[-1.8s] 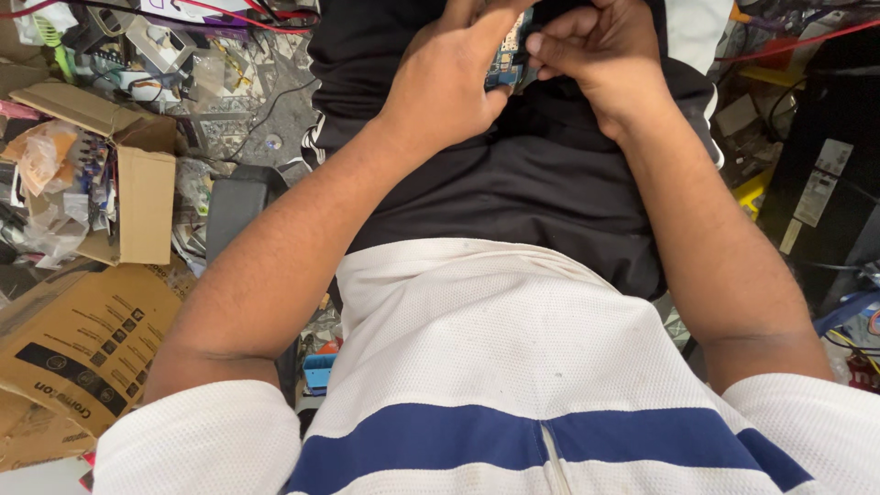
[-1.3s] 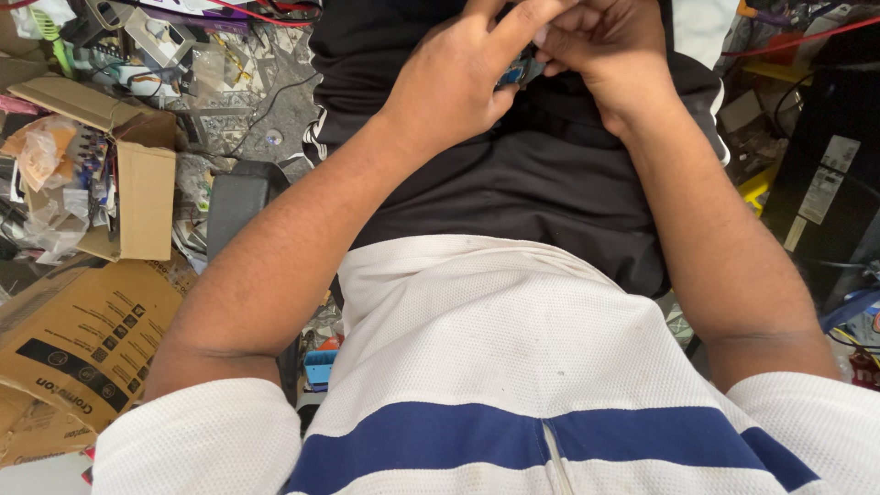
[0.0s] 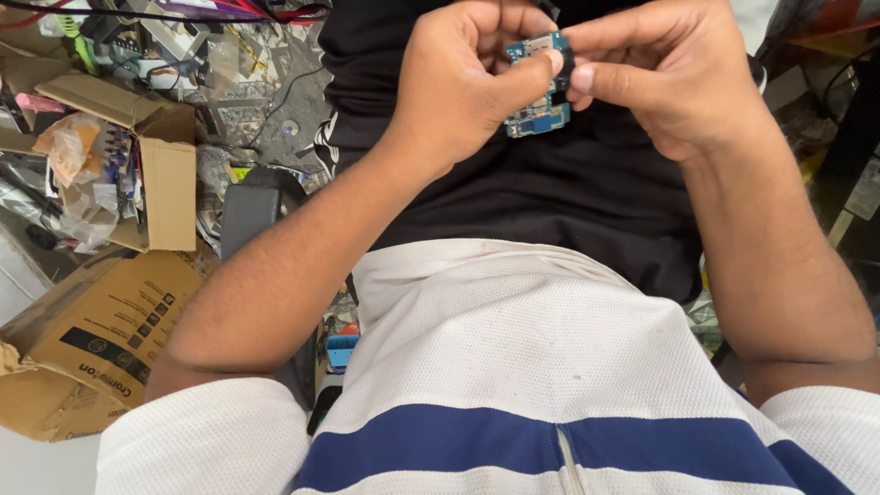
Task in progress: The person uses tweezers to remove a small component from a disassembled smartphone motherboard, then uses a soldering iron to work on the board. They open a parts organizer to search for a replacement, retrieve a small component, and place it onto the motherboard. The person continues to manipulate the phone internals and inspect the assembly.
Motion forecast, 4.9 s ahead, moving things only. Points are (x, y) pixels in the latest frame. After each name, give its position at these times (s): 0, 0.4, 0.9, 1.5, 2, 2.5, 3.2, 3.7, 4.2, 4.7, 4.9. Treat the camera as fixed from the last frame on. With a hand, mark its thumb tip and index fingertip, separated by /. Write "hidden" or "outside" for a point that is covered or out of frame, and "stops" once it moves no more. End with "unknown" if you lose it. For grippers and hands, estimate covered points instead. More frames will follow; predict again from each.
blue smartphone motherboard: (539, 85) (543, 89) (558, 98) (567, 85) (582, 108) (618, 87) (642, 81) (692, 34) outside outside outside
left hand: (553, 60)/(551, 43) (566, 83)/(569, 47) (569, 91)/(571, 48) (561, 81)/(531, 36) (554, 98)/(554, 72) (580, 91)/(577, 74) (611, 148)/(625, 142) (680, 164)/(688, 126) unknown
right hand: (577, 72)/(570, 46) (573, 72)/(575, 59) (606, 45)/(593, 44) (600, 94)/(623, 34) (614, 103)/(646, 22) (653, 79)/outside (661, 137)/(656, 100) (719, 83)/(723, 41) outside outside outside

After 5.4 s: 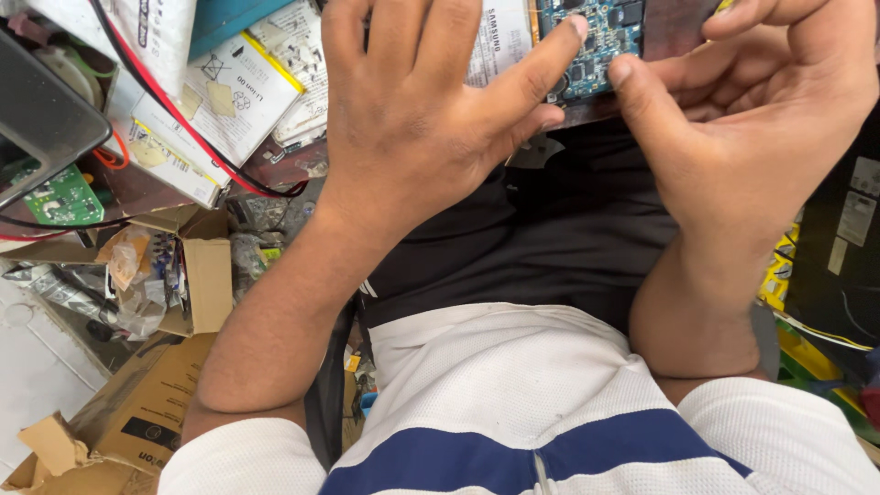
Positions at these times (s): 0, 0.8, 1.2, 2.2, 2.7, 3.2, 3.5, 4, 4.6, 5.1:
blue smartphone motherboard: (591, 44) (593, 36) (593, 36) (694, 38) (807, 66) outside outside outside (613, 31) (603, 38)
left hand: (539, 119)/(556, 37) (521, 121)/outside (502, 127)/outside (493, 135)/(493, 4) (525, 34)/outside (604, 55)/(619, 14) (645, 27)/(661, 4) (459, 80)/(436, 20) (471, 69)/outside (471, 66)/outside
right hand: (650, 86)/(719, 47) (682, 150)/(720, 104) (615, 94)/(644, 72) (748, 110)/(786, 85) unknown

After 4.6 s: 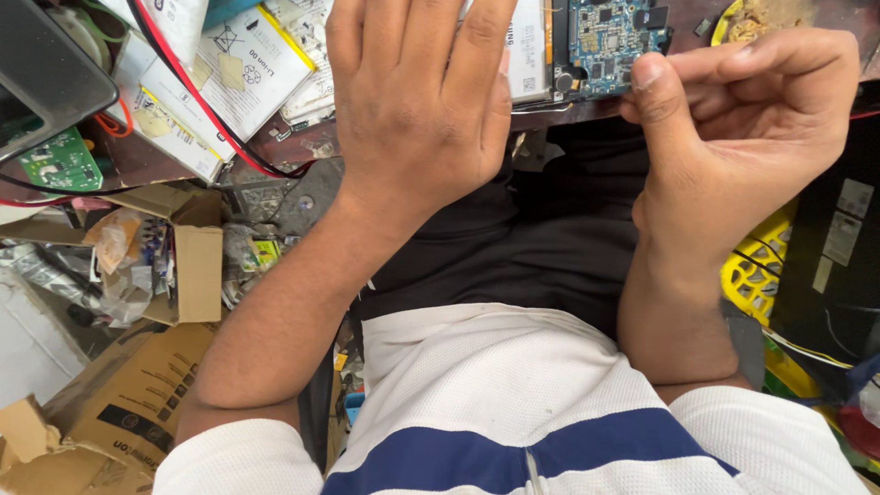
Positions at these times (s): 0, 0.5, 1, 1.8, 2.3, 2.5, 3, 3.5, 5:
blue smartphone motherboard: (617, 39) (608, 44) (603, 41) (599, 45) (593, 49) (593, 45) (599, 36) (595, 36) (545, 390)
opened Samsung phone chassis with battery: (523, 52) (523, 52) (523, 52) (523, 52) (523, 52) (523, 52) (523, 52) (497, 53) (538, 432)
left hand: (477, 69)/outside (477, 66)/outside (471, 74)/outside (489, 73)/(552, 44) (487, 72)/(546, 42) (480, 74)/(546, 42) (503, 78)/(552, 37) (501, 138)/outside (543, 386)/(534, 352)
right hand: (653, 95)/(730, 82) (650, 79)/(716, 78) (631, 82)/(691, 71) (644, 84)/(708, 55) (660, 91)/(719, 51) (641, 71)/(697, 43) (641, 55)/(695, 19) (601, 71)/(679, 25) (586, 369)/(572, 339)

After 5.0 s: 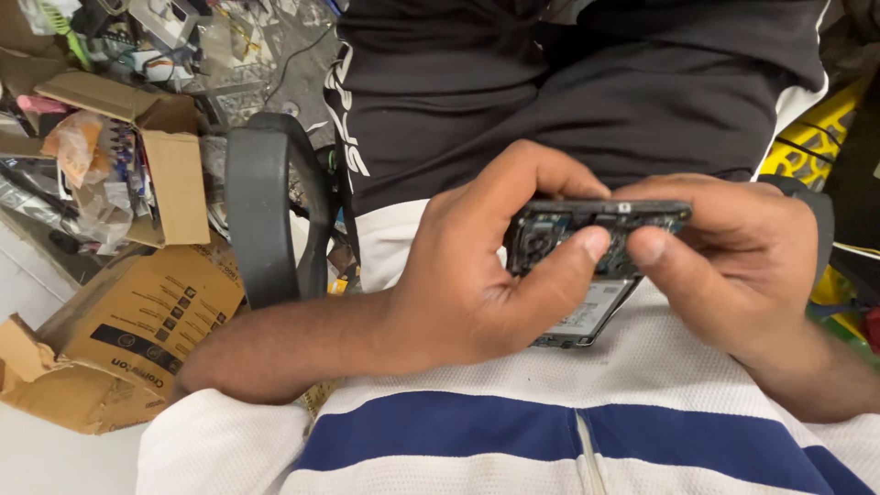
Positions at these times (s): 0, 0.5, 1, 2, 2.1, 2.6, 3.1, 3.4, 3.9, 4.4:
blue smartphone motherboard: (600, 242) (596, 288) (597, 292) (562, 273) (563, 274) (565, 274) (562, 245) (576, 233) (564, 223) (541, 213)
opened Samsung phone chassis with battery: (594, 289) (606, 285) (606, 287) (571, 263) (571, 265) (571, 265) (574, 273) (571, 272) (559, 263) (542, 266)
left hand: (593, 243)/(579, 205) (610, 298)/(575, 267) (608, 298)/(569, 272) (598, 260)/(533, 258) (601, 264)/(530, 256) (597, 267)/(526, 255) (582, 226)/(538, 220) (562, 234)/(548, 210) (576, 244)/(539, 184) (549, 234)/(520, 169)
right hand: (638, 236)/(617, 205) (646, 284)/(628, 252) (635, 288)/(622, 257) (612, 281)/(593, 245) (614, 279)/(596, 245) (605, 284)/(593, 237) (656, 266)/(606, 223) (646, 250)/(612, 222) (682, 228)/(619, 197) (605, 316)/(588, 275)

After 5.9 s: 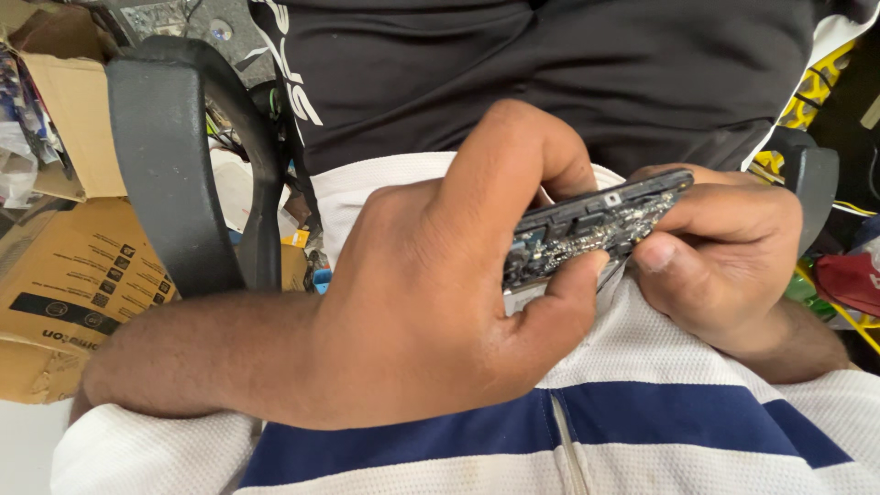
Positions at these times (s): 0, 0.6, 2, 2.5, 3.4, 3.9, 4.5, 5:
blue smartphone motherboard: (588, 239) (636, 270) (573, 232) (523, 198) (550, 149) (726, 75) (740, 69) (723, 81)
opened Samsung phone chassis with battery: (584, 254) (631, 269) (568, 247) (526, 251) (541, 230) (646, 173) stops
left hand: (584, 260)/(557, 183) (579, 309)/(566, 264) (570, 258)/(536, 176) (549, 229)/(497, 164) (589, 192)/(517, 131) (596, 201)/(611, 65) (570, 183)/(596, 113) (609, 210)/(592, 126)
right hand: (644, 246)/(623, 224) (637, 245)/(620, 230) (627, 231)/(638, 208) (587, 213)/(569, 184) (624, 201)/(597, 171) (688, 191)/(690, 111) (675, 184)/(696, 104) (663, 190)/(678, 114)

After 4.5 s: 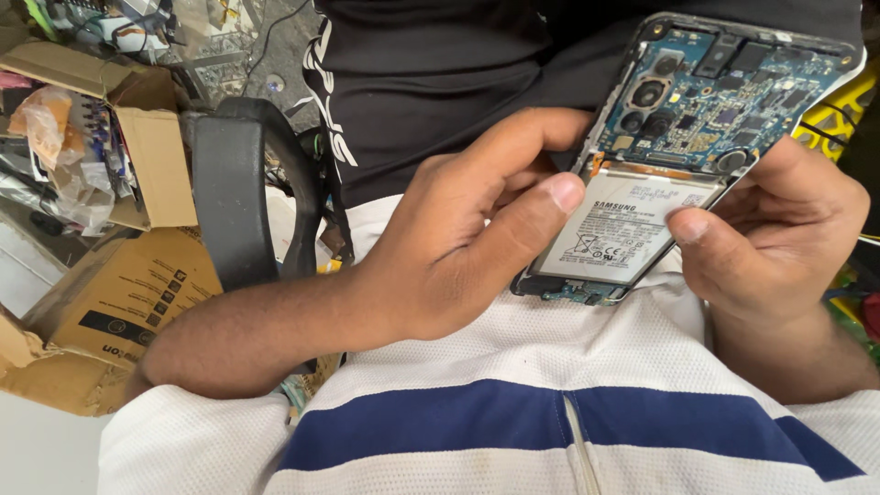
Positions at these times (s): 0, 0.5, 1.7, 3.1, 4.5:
blue smartphone motherboard: (725, 102) (711, 112) (702, 128) (694, 130) (691, 127)
opened Samsung phone chassis with battery: (652, 190) (649, 193) (639, 204) stops
left hand: (573, 198)/(597, 141) (610, 223)/(594, 151) (609, 218)/(593, 168) (608, 213)/(587, 157) (595, 212)/(572, 159)
right hand: (679, 205)/(696, 133) (669, 210)/(680, 142) (661, 222)/(679, 152) (664, 221)/(687, 147) (658, 216)/(678, 147)

